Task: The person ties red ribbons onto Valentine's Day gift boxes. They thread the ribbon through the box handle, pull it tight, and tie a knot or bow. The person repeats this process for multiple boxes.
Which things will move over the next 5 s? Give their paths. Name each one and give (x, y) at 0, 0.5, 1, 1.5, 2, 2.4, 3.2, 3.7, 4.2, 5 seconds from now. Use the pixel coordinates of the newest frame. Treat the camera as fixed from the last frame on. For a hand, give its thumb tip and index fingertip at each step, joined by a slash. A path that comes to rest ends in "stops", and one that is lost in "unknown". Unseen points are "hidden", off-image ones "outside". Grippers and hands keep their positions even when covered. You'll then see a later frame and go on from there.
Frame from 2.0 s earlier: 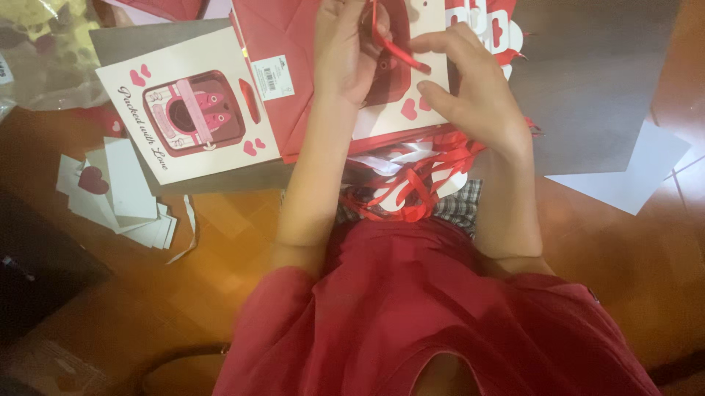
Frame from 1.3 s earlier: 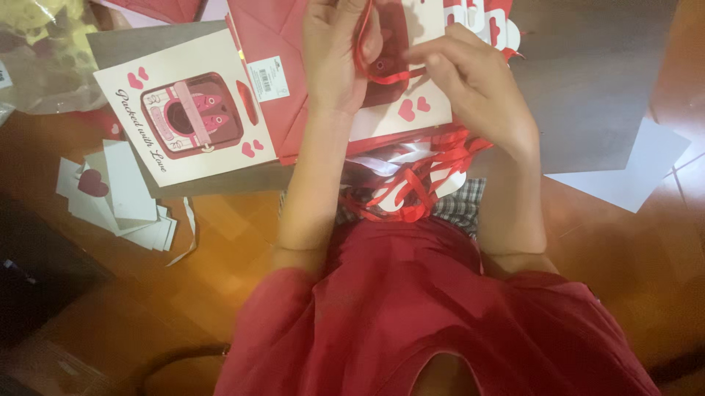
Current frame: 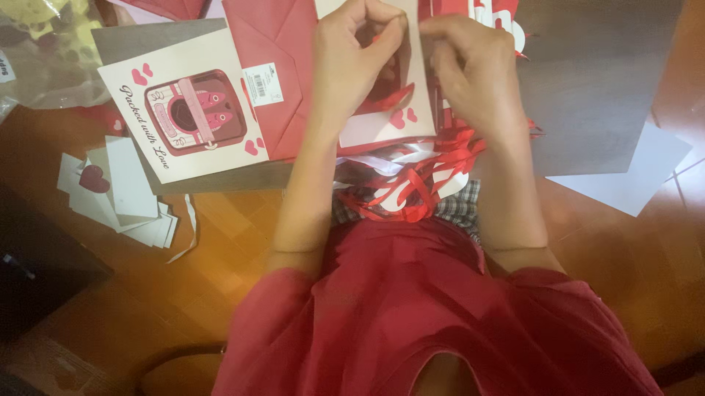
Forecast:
white "Packed with Love" gift bag: (322, 68) (341, 64) (336, 63) (334, 64) (363, 45) (418, 36) (337, 41) stops
red ribbon: (386, 101) (380, 75) (420, 54) (440, 52) hidden hidden hidden hidden hidden hidden
bunch of red and white ribbons: (408, 176) (408, 176) (408, 176) (408, 176) (408, 176) (408, 176) (408, 176) (408, 176) (435, 145) (432, 144)
left hand: (400, 23)/(399, 30) (393, 0)/(406, 10) (409, 17)/(412, 23) (423, 55)/(407, 6) (417, 83)/(436, 27) (461, 111)/(495, 86) (454, 70)/outside (430, 65)/outside (427, 69)/(430, 3) (419, 54)/(438, 25)
right hand: (438, 41)/(426, 24) (450, 17)/(447, 10) outside (502, 20)/(478, 27) (452, 81)/(444, 71) (572, 4)/outside (422, 134)/(425, 102) (460, 128)/(451, 114) (405, 193)/(384, 172) (463, 83)/(460, 61)

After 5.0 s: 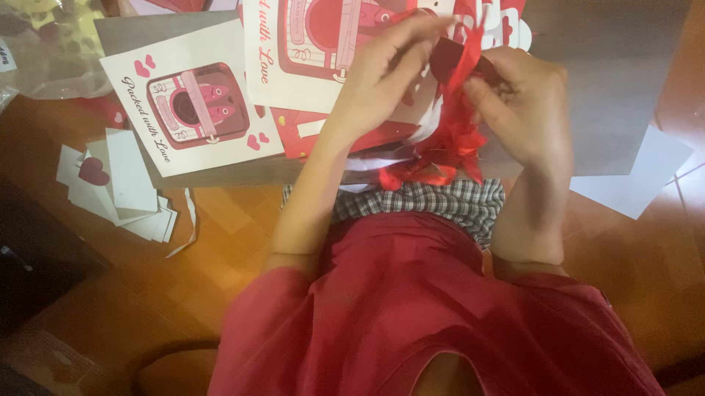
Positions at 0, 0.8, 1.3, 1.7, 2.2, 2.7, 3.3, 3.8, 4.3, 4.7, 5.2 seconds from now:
red ribbon: (467, 55) (470, 67) (465, 88) (439, 47) (455, 66) (502, 68) (469, 62) (452, 55) (450, 61) (438, 58) (412, 29)
bunch of red and white ribbons: (435, 143) (436, 151) (436, 154) (435, 151) (435, 151) (439, 154) (419, 149) stops
left hand: (423, 52)/(442, 23) (451, 107)/(453, 98) (450, 125)/(445, 112) (440, 66)/(437, 60) (454, 77)/(454, 61) (443, 101)/(425, 114) (434, 85)/(420, 41) (412, 52)/(413, 32) (409, 64)/(416, 35) (420, 58)/(420, 40) (384, 21)/(381, 23)
right hand: (467, 82)/(464, 60) (506, 52)/(476, 52) (493, 54)/(492, 48) (480, 58)/(475, 48) (471, 41)/(467, 33) (539, 19)/(519, 10) (488, 32)/(497, 26) (470, 28)/(479, 26) (440, 57)/(441, 55) (449, 58)/(459, 35) (448, 47)/(441, 18)

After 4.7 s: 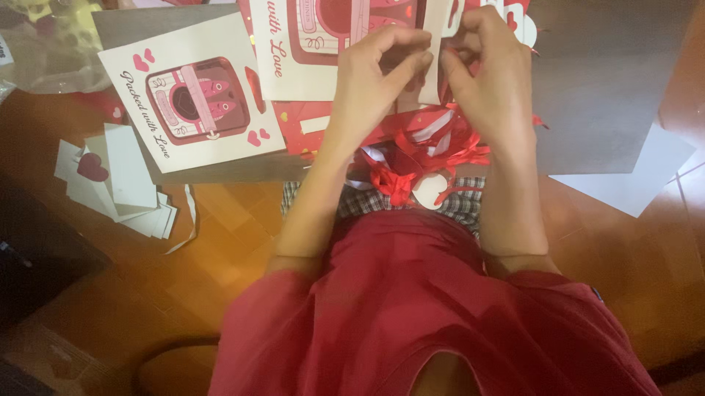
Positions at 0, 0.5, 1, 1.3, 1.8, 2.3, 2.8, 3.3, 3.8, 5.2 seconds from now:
red ribbon: (441, 57) (416, 27) (414, 23) (404, 61) (415, 65) (412, 68) (413, 44) (441, 37) (433, 28) hidden
left hand: (423, 56)/(423, 38) (387, 19)/(384, 21) outside outside/(401, 5) outside/(417, 14) outside/(417, 4) outside/(421, 8) outside (440, 60)/(427, 5) (417, 63)/(425, 7)
right hand: (452, 58)/(463, 34) (451, 46)/(445, 16) (451, 53)/(441, 43) (455, 62)/(455, 47) (455, 58)/outside (448, 68)/(454, 1) (447, 5)/(441, 14) outside outside (529, 25)/outside

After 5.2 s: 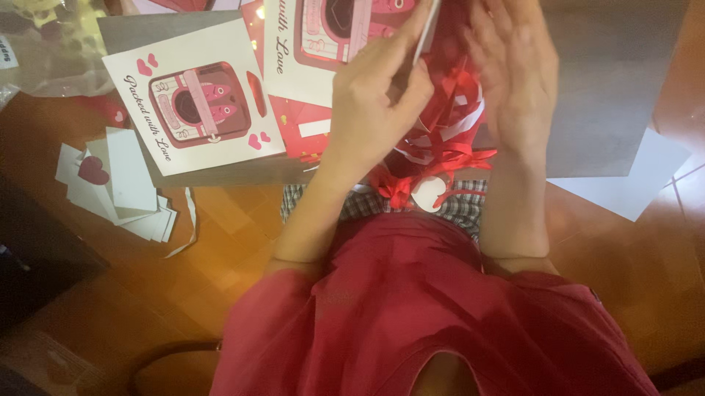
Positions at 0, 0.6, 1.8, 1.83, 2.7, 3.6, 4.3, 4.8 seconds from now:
white "Packed with Love" gift bag: (361, 24) (361, 20) (358, 25) (355, 26) (232, 78) stops
red gift bag with gold lettering: (306, 110) (306, 110) (306, 110) (306, 110) (306, 110) (306, 110) (371, 40) (365, 43)
red ribbon: hidden hidden hidden hidden hidden (474, 99) (496, 87) (459, 47)
left hand: (416, 66)/(424, 12) (413, 60)/(423, 7) (427, 69)/(429, 13) (428, 69)/(429, 12) (430, 81)/(436, 61) (466, 80)/(488, 64) (479, 46)/outside (445, 61)/(426, 9)
right hand: (525, 30)/outside (518, 45)/(489, 29) (484, 66)/outside (471, 70)/outside (482, 59)/(481, 28) (496, 84)/(470, 61) (513, 26)/(515, 19) (463, 42)/(458, 26)

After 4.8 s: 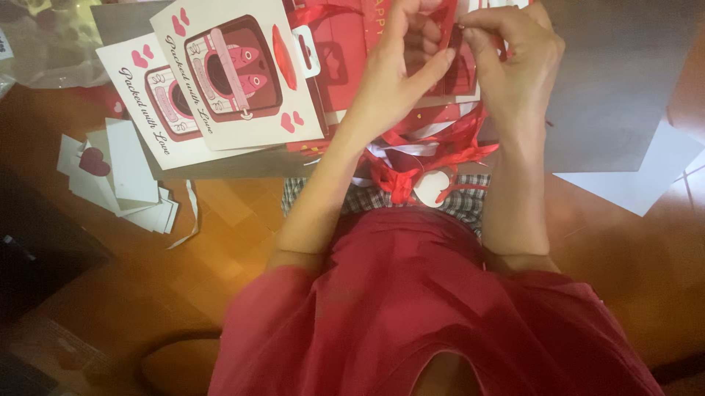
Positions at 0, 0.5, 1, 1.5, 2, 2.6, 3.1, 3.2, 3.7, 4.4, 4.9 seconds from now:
red gift bag with gold lettering: (372, 33) (372, 34) (372, 34) (373, 35) (388, 39) (385, 34) (392, 37) (393, 35) (396, 36) (372, 23) (389, 45)
red ribbon: (468, 38) (464, 40) (465, 40) (457, 44) (434, 15) (442, 15) (445, 17) (464, 18) (426, 17) (464, 80) (432, 54)
left hand: (453, 54)/outside (452, 57)/outside (455, 63)/(437, 0) (440, 40)/(433, 32) (388, 7)/outside outside (426, 0)/outside (446, 8)/outside outside (448, 83)/(453, 68) outside
right hand: (472, 33)/(468, 16) (468, 42)/(469, 32) (467, 37)/(472, 32) (472, 34)/(472, 16) (467, 53)/(457, 21) (465, 46)/(470, 6) (473, 54)/(460, 27) (473, 65)/(454, 30) (470, 53)/(451, 47) (473, 53)/(461, 33) (464, 69)/(441, 55)

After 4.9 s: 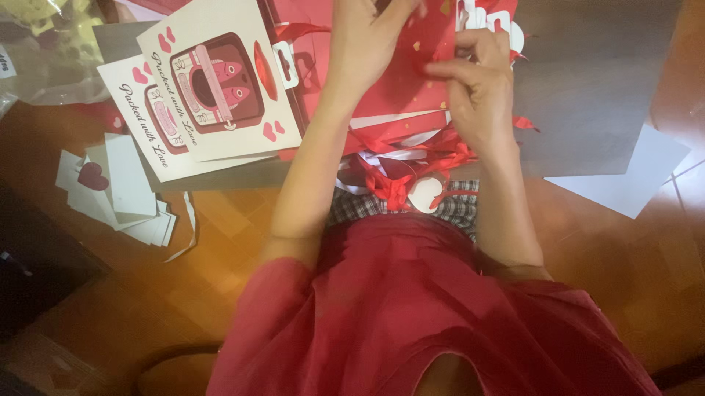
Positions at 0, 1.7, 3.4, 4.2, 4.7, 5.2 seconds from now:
red gift bag with gold lettering: (380, 55) (374, 59) (375, 52) (370, 57) (416, 69) (404, 72)
red ribbon: (421, 64) (420, 49) hidden (432, 53) (438, 75) (444, 52)
left hand: outside/(420, 4) outside/(406, 33) (464, 82)/(446, 28) (428, 119)/(453, 88) (407, 137)/(414, 140) (368, 133)/(358, 133)

